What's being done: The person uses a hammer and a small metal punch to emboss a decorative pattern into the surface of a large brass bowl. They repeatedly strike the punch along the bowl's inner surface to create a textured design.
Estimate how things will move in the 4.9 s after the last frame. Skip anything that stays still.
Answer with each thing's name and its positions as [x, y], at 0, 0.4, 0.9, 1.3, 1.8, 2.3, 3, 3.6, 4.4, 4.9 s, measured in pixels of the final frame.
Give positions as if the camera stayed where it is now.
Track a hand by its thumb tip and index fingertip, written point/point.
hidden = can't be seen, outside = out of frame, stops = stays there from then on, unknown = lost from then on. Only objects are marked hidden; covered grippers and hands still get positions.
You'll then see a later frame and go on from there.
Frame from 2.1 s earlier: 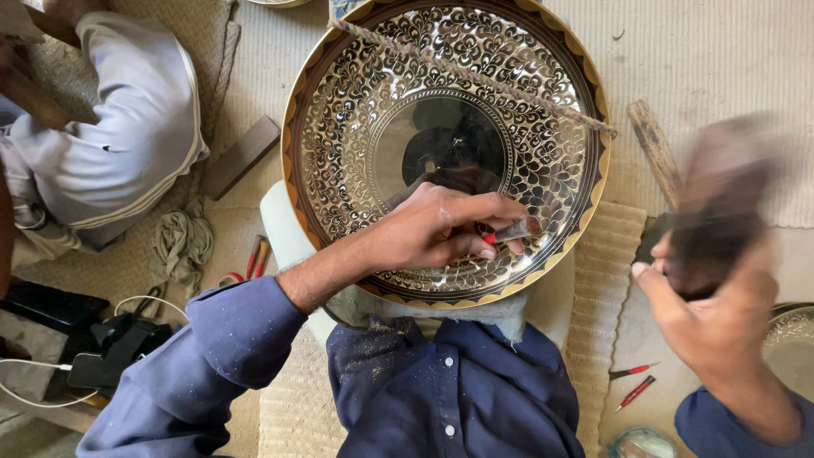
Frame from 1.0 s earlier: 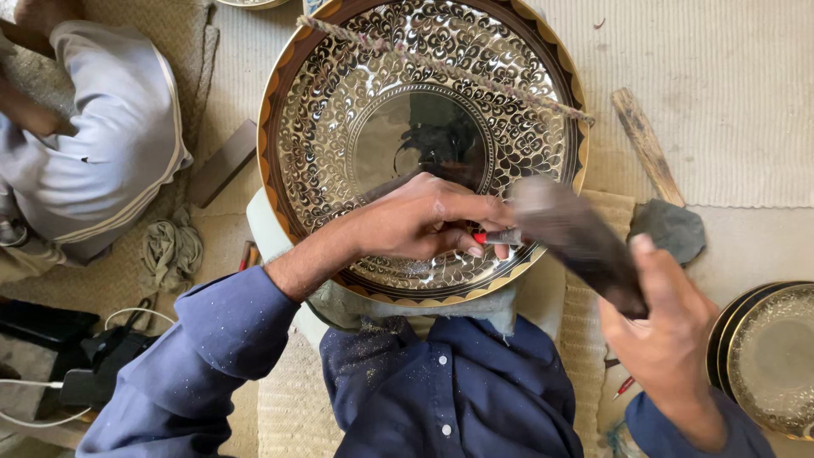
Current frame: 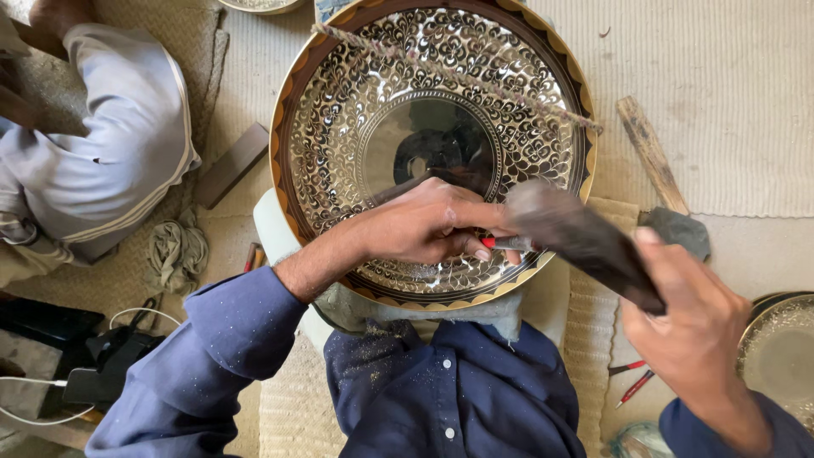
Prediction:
dark wooden mallet bar: [595, 251] [596, 249] [602, 235] [734, 294] [673, 219] [593, 235] [649, 223] [648, 245] [705, 292] [740, 353]
small metal punch with red band: [507, 243] [507, 240] [501, 219] [508, 228] [511, 228] [504, 230] [510, 231] [498, 195] [509, 233] [512, 251]
left hand: [472, 239]/[537, 220] [483, 247]/[534, 224] [500, 241]/[537, 204] [489, 252]/[527, 208] [491, 248]/[528, 209] [489, 249]/[528, 217] [490, 250]/[527, 214] [492, 218]/[519, 187] [494, 258]/[528, 213] [491, 268]/[539, 233]
right hand: [631, 285]/[642, 230] [633, 280]/[644, 226] [609, 286]/[655, 225] [648, 271]/[723, 254] [620, 262]/[683, 198] [641, 264]/[628, 213] [626, 268]/[676, 192] [598, 264]/[644, 226] [603, 318]/[637, 311] [651, 321]/[776, 312]

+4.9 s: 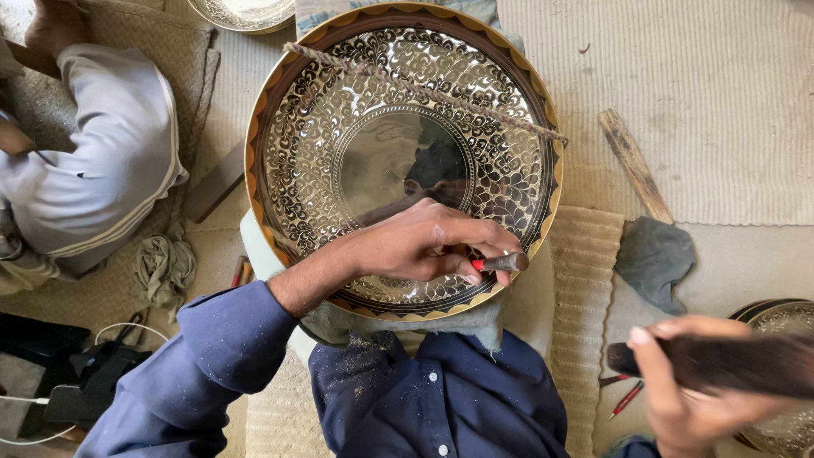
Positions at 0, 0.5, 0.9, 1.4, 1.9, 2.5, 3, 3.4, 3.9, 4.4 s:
dark wooden mallet bar: [728, 364] [592, 294] [624, 283] [619, 282] [651, 281] [599, 272] [664, 288] [599, 276] [633, 260] [687, 243]
small metal punch with red band: [499, 263] [499, 265] [502, 266] [502, 268] [504, 267] [502, 256] [509, 263] [507, 254] stops
left hand: [479, 280]/[524, 245] [479, 280]/[525, 250] [478, 279]/[524, 251] [480, 278]/[526, 254] [481, 278]/[527, 252] [487, 276]/[527, 244] [485, 276]/[526, 245] [484, 269]/[519, 234] stops
right hand: [640, 333]/[760, 322] [620, 331]/[627, 285] [629, 318]/[661, 277] [632, 314]/[667, 264] [638, 321]/[688, 272] [629, 319]/[644, 270] [640, 311]/[660, 298] [641, 320]/[638, 278] [632, 310]/[677, 245] [636, 306]/[688, 244]

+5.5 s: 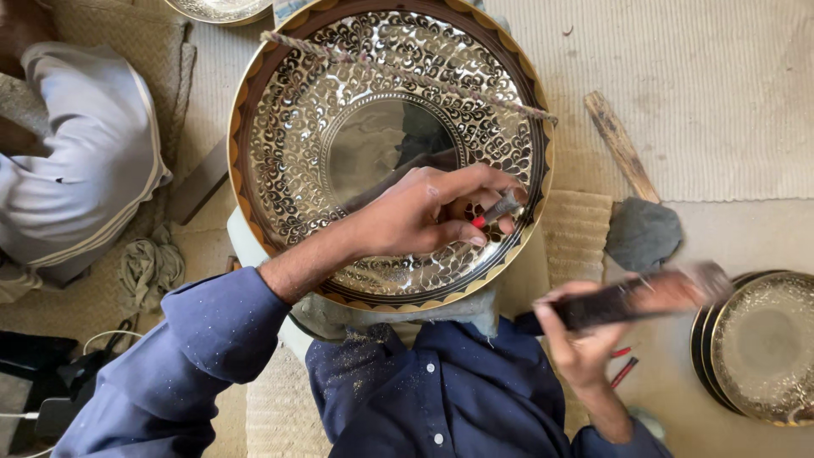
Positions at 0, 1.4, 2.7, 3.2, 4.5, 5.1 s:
dark wooden mallet bar: [623, 302] [631, 240] [648, 277] [657, 319] [635, 288] [665, 282]
small metal punch with red band: [497, 211] [501, 233] [512, 241] [511, 257] [514, 259] [515, 251]
left hand: [487, 244]/[522, 185] [481, 253]/[524, 211] [491, 260]/[537, 228] [479, 256]/[538, 250] [484, 264]/[543, 252] [484, 254]/[540, 239]
right hand: [551, 309]/[615, 278] [631, 280]/[673, 220] [595, 308]/[654, 275] [620, 318]/[654, 316] [648, 318]/[683, 270] [648, 301]/[662, 292]

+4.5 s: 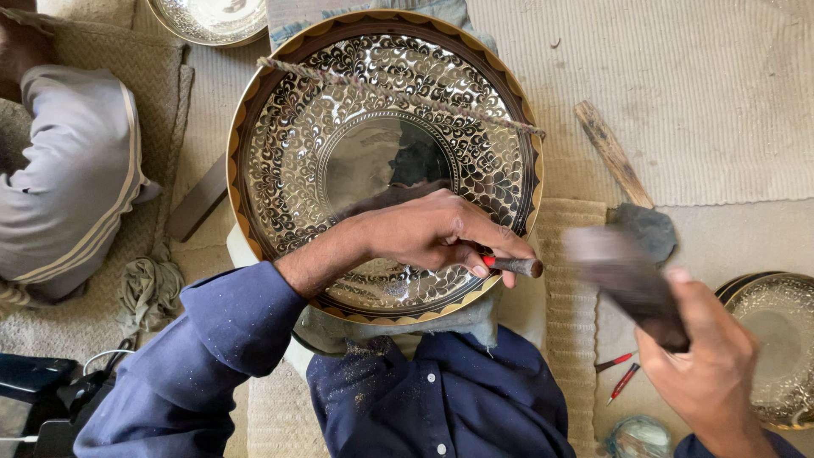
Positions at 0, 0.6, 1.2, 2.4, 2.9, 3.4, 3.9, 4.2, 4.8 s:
dark wooden mallet bar: [632, 290] [661, 284] [614, 286] [633, 290] [604, 267] [638, 251] [587, 270] [625, 257] [610, 265]
small metal punch with red band: [511, 265] [512, 257] [477, 254] [481, 261] [482, 261] [481, 262] [483, 263] [483, 265] [474, 249]
left hand: [482, 271]/[539, 257] [482, 260]/[536, 245] [463, 279]/[500, 236] [464, 279]/[502, 247] [464, 278]/[500, 246] [468, 285]/[499, 247] [467, 280]/[499, 246] [466, 286]/[500, 249] [469, 278]/[491, 236]
right hand: [646, 320]/[678, 271] [645, 303]/[658, 294] [548, 318]/[577, 298] [593, 324]/[651, 279] [607, 304]/[628, 248] [604, 306]/[637, 234] [617, 306]/[625, 242] [602, 307]/[637, 237] [567, 307]/[617, 253]

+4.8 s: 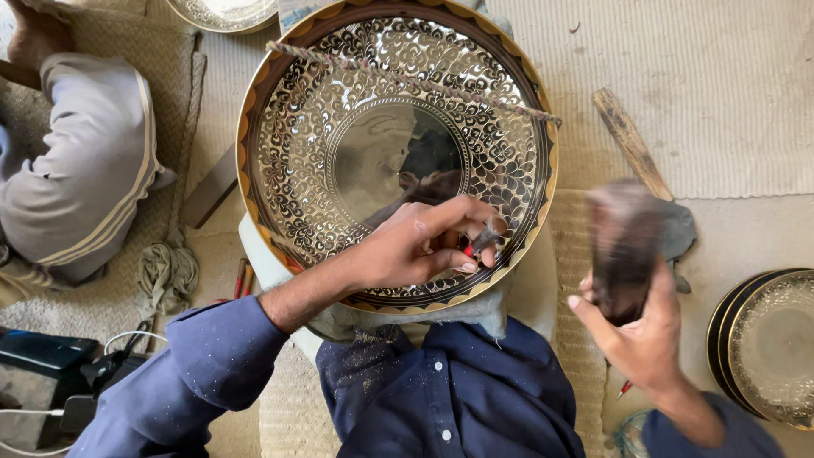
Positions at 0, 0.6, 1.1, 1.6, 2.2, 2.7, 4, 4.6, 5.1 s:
dark wooden mallet bar: [623, 257] [638, 242] [675, 203] [631, 191] [614, 195] [579, 230] [586, 249] [573, 233] [532, 192]
small metal punch with red band: [481, 240] [485, 250] [483, 237] [485, 236] [484, 238] [485, 242] [417, 255] [430, 259] [430, 248]
left hand: [476, 271]/[499, 227] [476, 276]/[501, 224] [477, 268]/[497, 217] [473, 265]/[491, 217] [476, 263]/[496, 217] [476, 268]/[496, 218] [436, 274]/[409, 228] [444, 274]/[422, 231] [445, 270]/[427, 227]
right hand: [577, 299]/[631, 245] [598, 276]/[620, 252] [606, 272]/[662, 208] [600, 269]/[647, 170] [602, 272]/[629, 172] [621, 270]/[608, 205] [557, 302]/[582, 262] [588, 252]/[521, 197] [593, 234]/[528, 146]

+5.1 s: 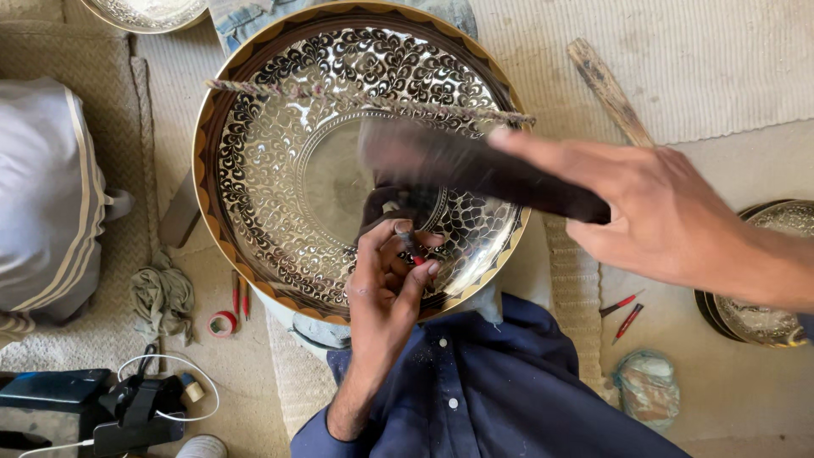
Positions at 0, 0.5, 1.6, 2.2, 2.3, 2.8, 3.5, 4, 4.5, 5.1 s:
dark wooden mallet bar: [509, 178] [568, 202] [506, 177] [552, 202] [560, 202] [500, 190] [564, 203] [492, 187] [563, 199] [485, 174]
small metal punch with red band: [411, 244] [416, 255] [411, 251] [397, 252] [401, 255] [401, 251] [408, 259] [401, 252] [404, 262] [397, 253]
left hand: [430, 264]/[404, 224] [431, 267]/[407, 232] [425, 271]/[406, 234] [421, 266]/[383, 234] [420, 267]/[390, 234] [419, 265]/[391, 234] [420, 263]/[395, 234] [418, 266]/[395, 236] [419, 263]/[397, 242] [414, 265]/[389, 238]
right hand: [577, 213]/[499, 130] [607, 215]/[498, 175] [591, 218]/[500, 146] [595, 212]/[491, 169] [597, 204]/[489, 175] [573, 223]/[480, 149] [590, 206]/[473, 181] [559, 213]/[481, 147] [579, 199]/[470, 177] [550, 210]/[475, 132]

